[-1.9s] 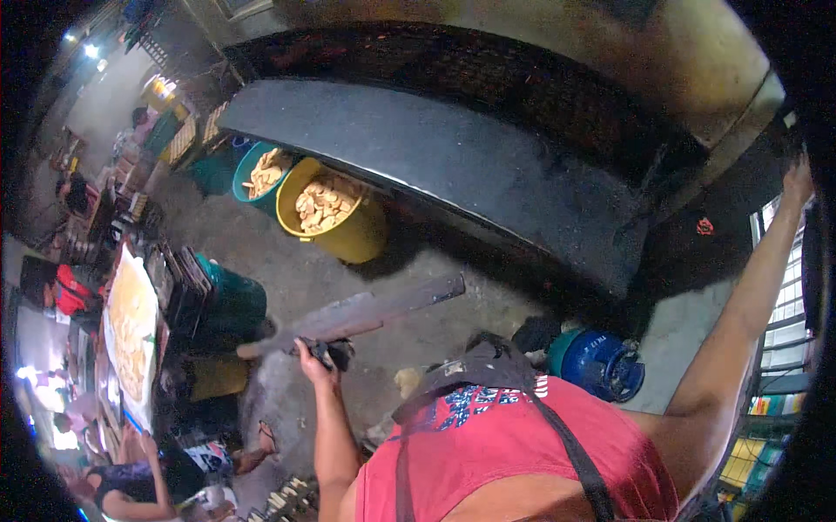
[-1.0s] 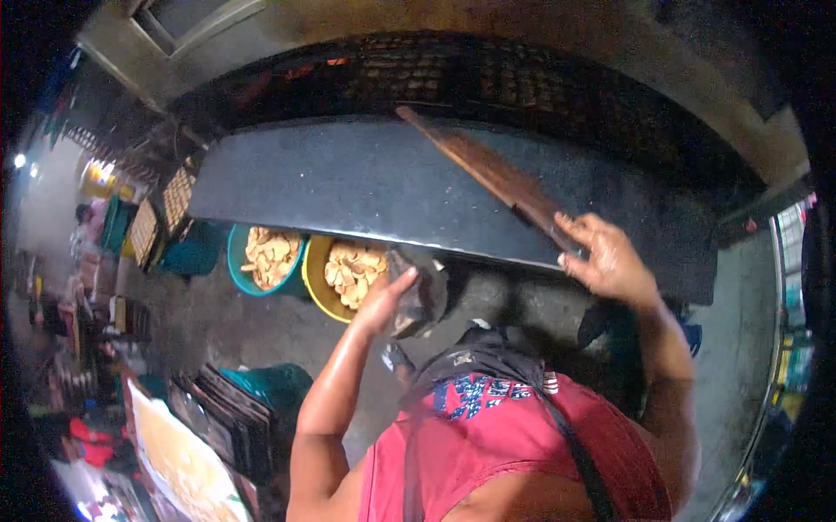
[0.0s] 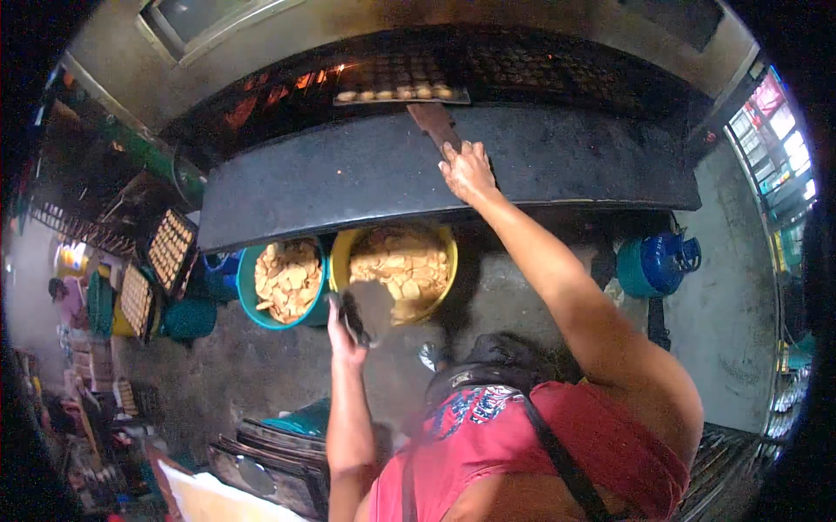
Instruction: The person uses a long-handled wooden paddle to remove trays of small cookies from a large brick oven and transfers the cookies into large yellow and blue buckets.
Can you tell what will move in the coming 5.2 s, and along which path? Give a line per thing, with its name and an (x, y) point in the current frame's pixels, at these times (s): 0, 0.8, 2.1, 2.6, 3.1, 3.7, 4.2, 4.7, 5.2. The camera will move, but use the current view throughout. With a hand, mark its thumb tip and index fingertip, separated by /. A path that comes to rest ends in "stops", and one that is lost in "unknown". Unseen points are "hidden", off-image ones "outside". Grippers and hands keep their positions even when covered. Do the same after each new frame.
long wooden paddle: (434, 123) (523, 240) (197, 331) (136, 358) (99, 381) (81, 384) (87, 372) (111, 409) (154, 458)
dark cloth pot holder: (367, 311) (464, 256) (198, 409) (130, 409) (101, 415) (86, 407) (88, 413) (101, 405) (139, 430)
metal tray of cookies: (398, 81) (449, 168) (131, 374) (94, 396) (76, 408) (68, 409) (75, 411) (74, 412) hidden
left hand: (333, 298)/(352, 289) (450, 236)/(450, 235) (188, 409)/(190, 406) (127, 409)/(128, 409) (98, 415)/(98, 416) (82, 410)/(86, 414) (84, 406)/(88, 410) (100, 401)/(103, 410) (134, 427)/(143, 430)
right hand: (445, 165)/(449, 144) (571, 310)/(574, 275) (222, 324)/(210, 310) (152, 346)/(147, 336) (108, 363)/(103, 358) (86, 369)/(85, 366) (88, 352)/(87, 350) (100, 377)/(101, 381) (128, 435)/(133, 445)

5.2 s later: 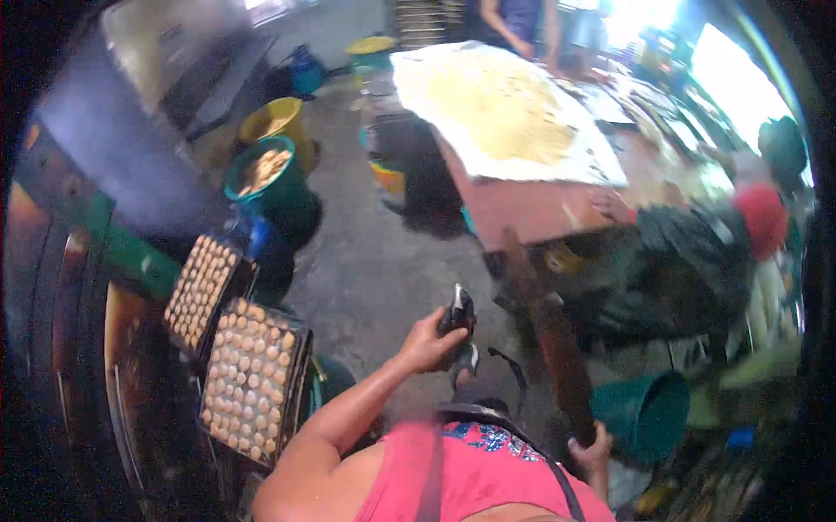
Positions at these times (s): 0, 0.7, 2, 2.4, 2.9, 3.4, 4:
long wooden paddle: (551, 337) (317, 76) (247, 54) (230, 69) (247, 58) (281, 54) (280, 62)
dark cloth pot holder: (458, 317) (298, 200) (287, 132) (299, 73) (263, 69) (271, 61) (304, 52)
metal tray of cookies: hidden hidden hidden (217, 69) (234, 58) (254, 53) (265, 57)
left hand: (462, 334)/(452, 312) (301, 192)/(297, 200) (287, 131)/(290, 135) (290, 76)/(287, 80) (253, 68)/(255, 71) (266, 60)/(267, 64) (300, 50)/(300, 56)
right hand: (570, 441)/(588, 421) (363, 97)/(362, 84) (261, 49)/(259, 49) (237, 69)/(234, 69) (263, 54)/(257, 55) (295, 46)/(288, 48) (289, 54)/(280, 59)

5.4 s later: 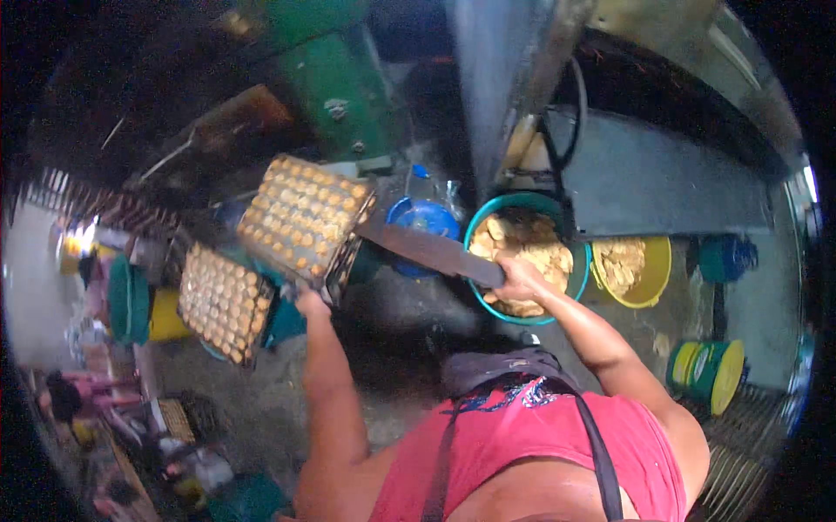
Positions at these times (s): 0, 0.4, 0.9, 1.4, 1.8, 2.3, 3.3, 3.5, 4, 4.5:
long wooden paddle: (421, 248) (675, 393) (772, 306) (800, 241) (785, 213) (783, 208) (774, 297) (761, 317) (683, 357) (610, 316)
dark cloth pot holder: (311, 287) (473, 338) (589, 327) (657, 308) (689, 333) (752, 308) (758, 340) (738, 389) (649, 451) (526, 381)
metal tray of cookies: (304, 215) (378, 244) stops
metal tray of cookies: hidden hidden hidden hidden hidden (771, 171) (747, 249) (714, 286) (578, 371) (472, 277)
left hand: (316, 283)/(306, 284) (480, 345)/(466, 341) (594, 332)/(583, 330) (662, 307)/(652, 309) (693, 319)/(683, 322) (752, 298)/(753, 291) (762, 337)/(756, 330) (742, 386)/(733, 385) (647, 455)/(631, 454) (516, 386)/(505, 379)
right hand: (503, 294)/(508, 276) (661, 442)/(674, 438) (754, 348)/(765, 342) (803, 274)/(805, 266) (784, 239)/(786, 231) (780, 229)/(781, 220) (775, 318)/(776, 302) (763, 334)/(765, 315) (701, 361)/(694, 341) (653, 337)/(645, 308)

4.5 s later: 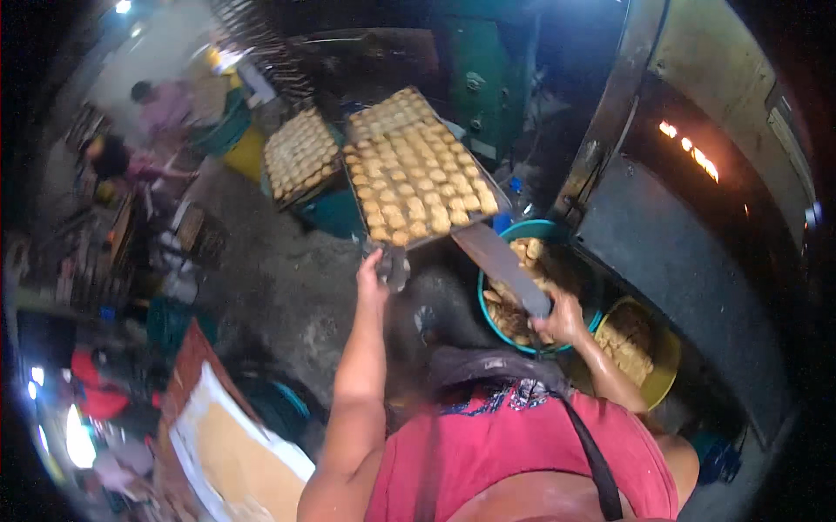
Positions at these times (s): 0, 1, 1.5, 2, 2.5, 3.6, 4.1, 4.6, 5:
long wooden paddle: (494, 261) (599, 407) (646, 411) (675, 384) (643, 489) outside outside (707, 481) (768, 403)
dark cloth pot holder: (392, 265) (560, 372) (639, 403) (677, 401) (650, 487) outside outside (695, 495) (733, 435)
metal tray of cookies: (421, 183) (452, 166) stops
left hand: (379, 255)/(379, 250) (560, 363)/(561, 366) (651, 388)/(647, 398) (681, 388)/(683, 394) (648, 489)/(643, 486) outside outside (700, 490)/(698, 483) (741, 433)/(733, 422)
right hand: (531, 324)/(541, 292) (576, 488)/(598, 471) (683, 501)/(698, 495) unknown

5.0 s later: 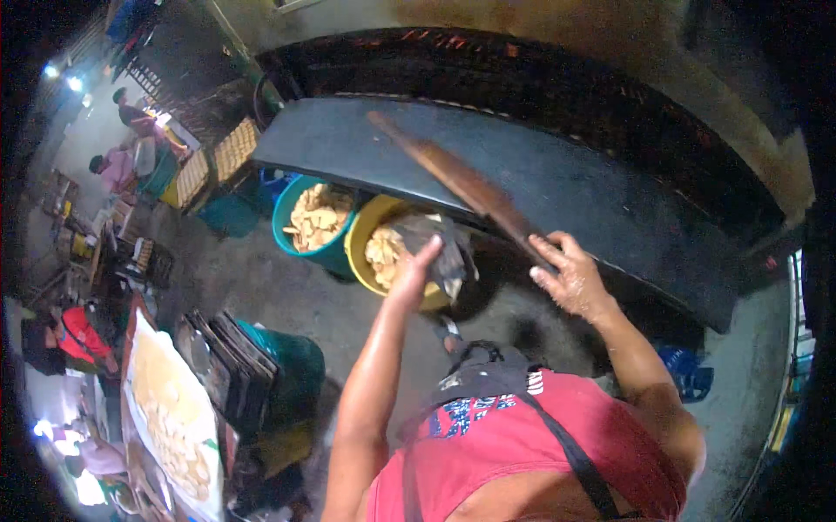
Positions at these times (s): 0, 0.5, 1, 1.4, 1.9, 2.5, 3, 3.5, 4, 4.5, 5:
long wooden paddle: (460, 180) (388, 73) (350, 80) (347, 101) (361, 98) (417, 199) (443, 237) (411, 247) (467, 235) (471, 218) (493, 238)
dark cloth pot holder: (438, 254) (317, 272) (303, 251) (291, 251) (272, 247) (329, 200) (346, 243) (280, 275) (322, 263) (361, 276) (335, 234)
metal tray of cookies: hidden hidden hidden (326, 70) (344, 66) (366, 129) (342, 163) (268, 184) (332, 158) (333, 150) (325, 123)
left hand: (432, 241)/(433, 239) (315, 252)/(320, 262) (303, 231)/(311, 242) (288, 237)/(295, 245) (257, 231)/(277, 228) (308, 176)/(335, 184) (338, 228)/(341, 226) (274, 259)/(278, 256) (319, 254)/(319, 251) (358, 263)/(359, 267) (326, 228)/(329, 231)
right hand: (536, 274)/(533, 239) (450, 66)/(458, 60) (363, 78)/(389, 68) (345, 144)/(358, 131) (352, 128)/(364, 116) (443, 272)/(445, 242) (467, 298)/(481, 269) (436, 291)/(445, 257) (508, 277)/(511, 243) (530, 251)/(522, 214) (579, 331)/(580, 295)

